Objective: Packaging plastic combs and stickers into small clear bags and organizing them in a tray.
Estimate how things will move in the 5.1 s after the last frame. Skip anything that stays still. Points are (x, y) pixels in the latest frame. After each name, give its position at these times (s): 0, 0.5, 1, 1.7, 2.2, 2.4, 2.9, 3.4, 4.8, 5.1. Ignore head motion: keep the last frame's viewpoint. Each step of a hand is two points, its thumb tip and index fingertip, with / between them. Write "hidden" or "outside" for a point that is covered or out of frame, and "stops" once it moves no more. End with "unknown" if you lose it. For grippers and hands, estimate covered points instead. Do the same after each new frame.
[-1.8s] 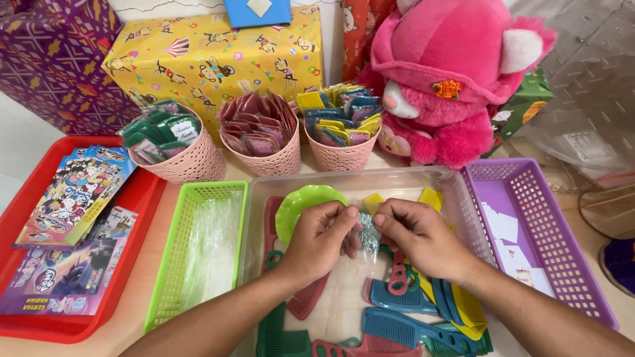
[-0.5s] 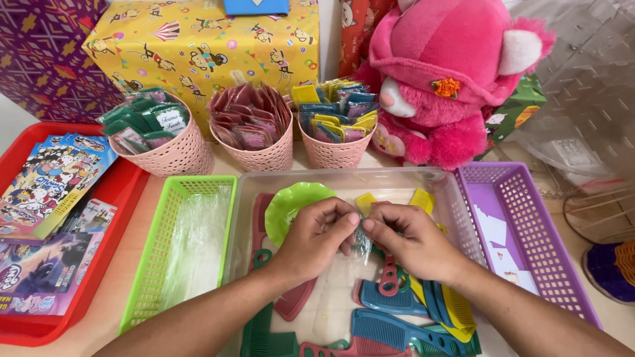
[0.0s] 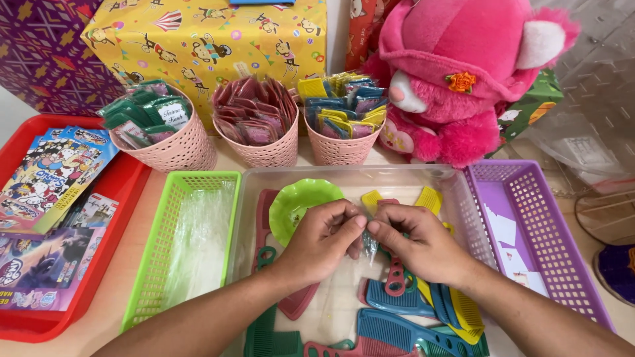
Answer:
small clear plastic bag: (369, 245) (368, 248) (367, 250) (368, 251) (367, 247) (369, 246) (371, 252) (412, 257) (464, 247) (464, 246)
left hand: (365, 218)/(368, 227) (364, 219)/(366, 232) (365, 225)/(365, 232) (367, 225)/(358, 239) (363, 215)/(360, 235) (367, 217)/(360, 243) (374, 230)/(373, 232) (430, 204)/(432, 209) (489, 200)/(489, 204) (489, 201)/(489, 206)
right hand: (369, 222)/(380, 245) (369, 225)/(378, 242) (372, 226)/(381, 241) (369, 227)/(387, 243) (374, 222)/(389, 236) (376, 218)/(386, 233) (383, 219)/(385, 219) (461, 188)/(441, 191) (499, 222)/(502, 227) (498, 221)/(498, 227)

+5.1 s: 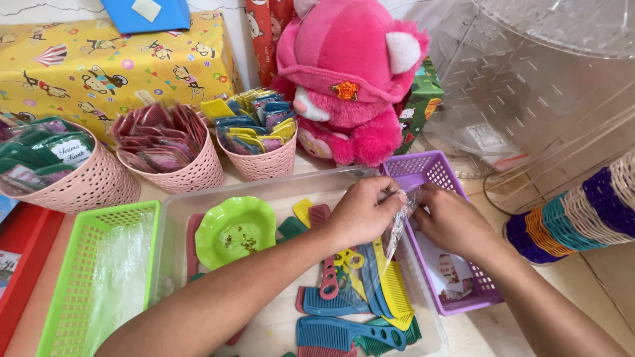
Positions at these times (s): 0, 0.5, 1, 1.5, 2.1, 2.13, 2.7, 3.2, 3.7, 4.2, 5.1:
small clear plastic bag: (385, 241) (335, 248) (281, 256) (283, 247) (282, 247) (282, 247) (279, 266) (279, 276) (289, 260) (279, 268) (285, 267)
small white printed label: hidden (383, 205) (281, 240) (291, 225) (291, 221) (290, 221) (294, 225) (297, 225) (294, 222) (303, 219) (289, 220)
left hand: (399, 195)/(402, 200) (345, 188)/(327, 206) (275, 223)/(284, 230) (282, 233)/(278, 241) (279, 230)/(281, 231) (280, 230)/(280, 233) (274, 226)/(270, 244) (273, 225)/(275, 239) (281, 232)/(275, 242) (272, 226)/(265, 241) (273, 227)/(284, 224)
right hand: (413, 212)/(416, 217) (388, 196)/(381, 199) (284, 228)/(279, 228) (286, 235)/(285, 226) (288, 235)/(298, 232) (288, 236)/(296, 232) (288, 235)/(301, 240) (289, 234)/(297, 238) (288, 239)/(300, 240) (294, 230)/(302, 223) (286, 234)/(284, 230)

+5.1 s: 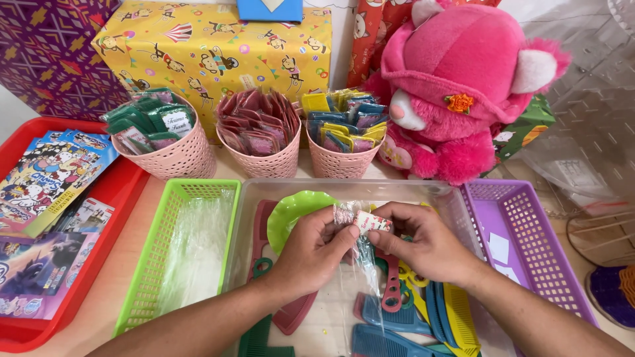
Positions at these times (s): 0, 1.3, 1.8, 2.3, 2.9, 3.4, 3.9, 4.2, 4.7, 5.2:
small clear plastic bag: (363, 270) (360, 270) (361, 266) (356, 263) (347, 268) (346, 268) (346, 267) (352, 267) (349, 267) (345, 261)
small white printed label: (372, 223) (370, 224) (366, 219) (366, 219) (364, 217) (369, 212) (378, 212) (373, 219) (366, 217) (374, 206)
left hand: (358, 228)/(367, 226) (359, 228)/(349, 243) (355, 223)/(349, 239) (352, 222)/(353, 234) (351, 218)/(352, 232) (344, 213)/(348, 231) (347, 217)/(352, 229) (357, 226)/(356, 232) (351, 220)/(354, 229) (351, 221)/(353, 230)
right hand: (368, 237)/(364, 232) (368, 236)/(382, 242) (372, 233)/(383, 222) (374, 233)/(375, 205) (371, 241)/(373, 201) (376, 225)/(372, 208) (376, 221)/(378, 230) (371, 228)/(377, 237) (381, 238)/(369, 202) (384, 215)/(380, 206)

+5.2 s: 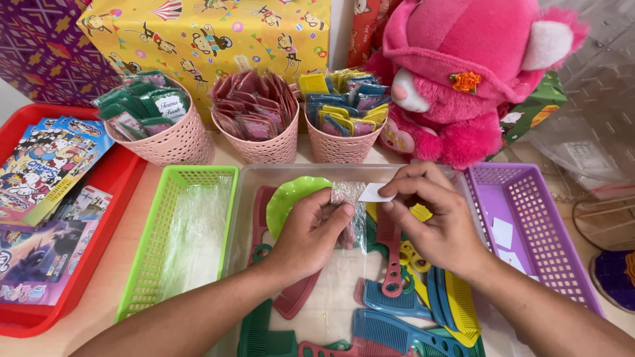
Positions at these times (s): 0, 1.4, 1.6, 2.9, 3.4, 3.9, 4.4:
small white printed label: (376, 192) (392, 188) (393, 188) (364, 216) (363, 221) (366, 219) (363, 226)
left hand: (352, 207)/(354, 216) (358, 216)/(359, 224) (360, 223)/(360, 225) stops
right hand: (385, 201)/(382, 192) (401, 189)/(395, 185) (402, 189)/(397, 184) (377, 207)/(374, 198) (372, 218)/(372, 207) (372, 224)/(374, 210) (371, 224)/(375, 213)

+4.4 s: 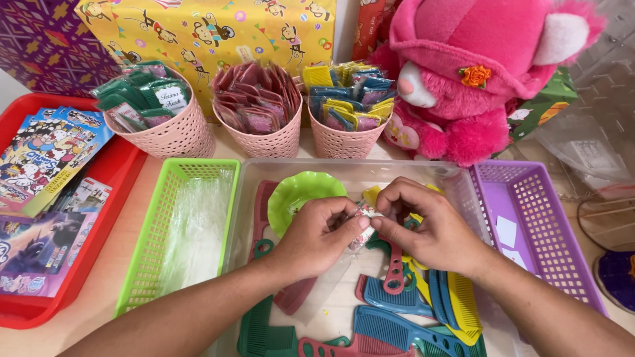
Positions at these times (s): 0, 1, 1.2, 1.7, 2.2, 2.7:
left hand: (362, 219)/(363, 227) (363, 217)/(362, 224) (365, 218)/(364, 226) (356, 203)/(362, 220) (359, 211)/(364, 219) (361, 214)/(367, 218)

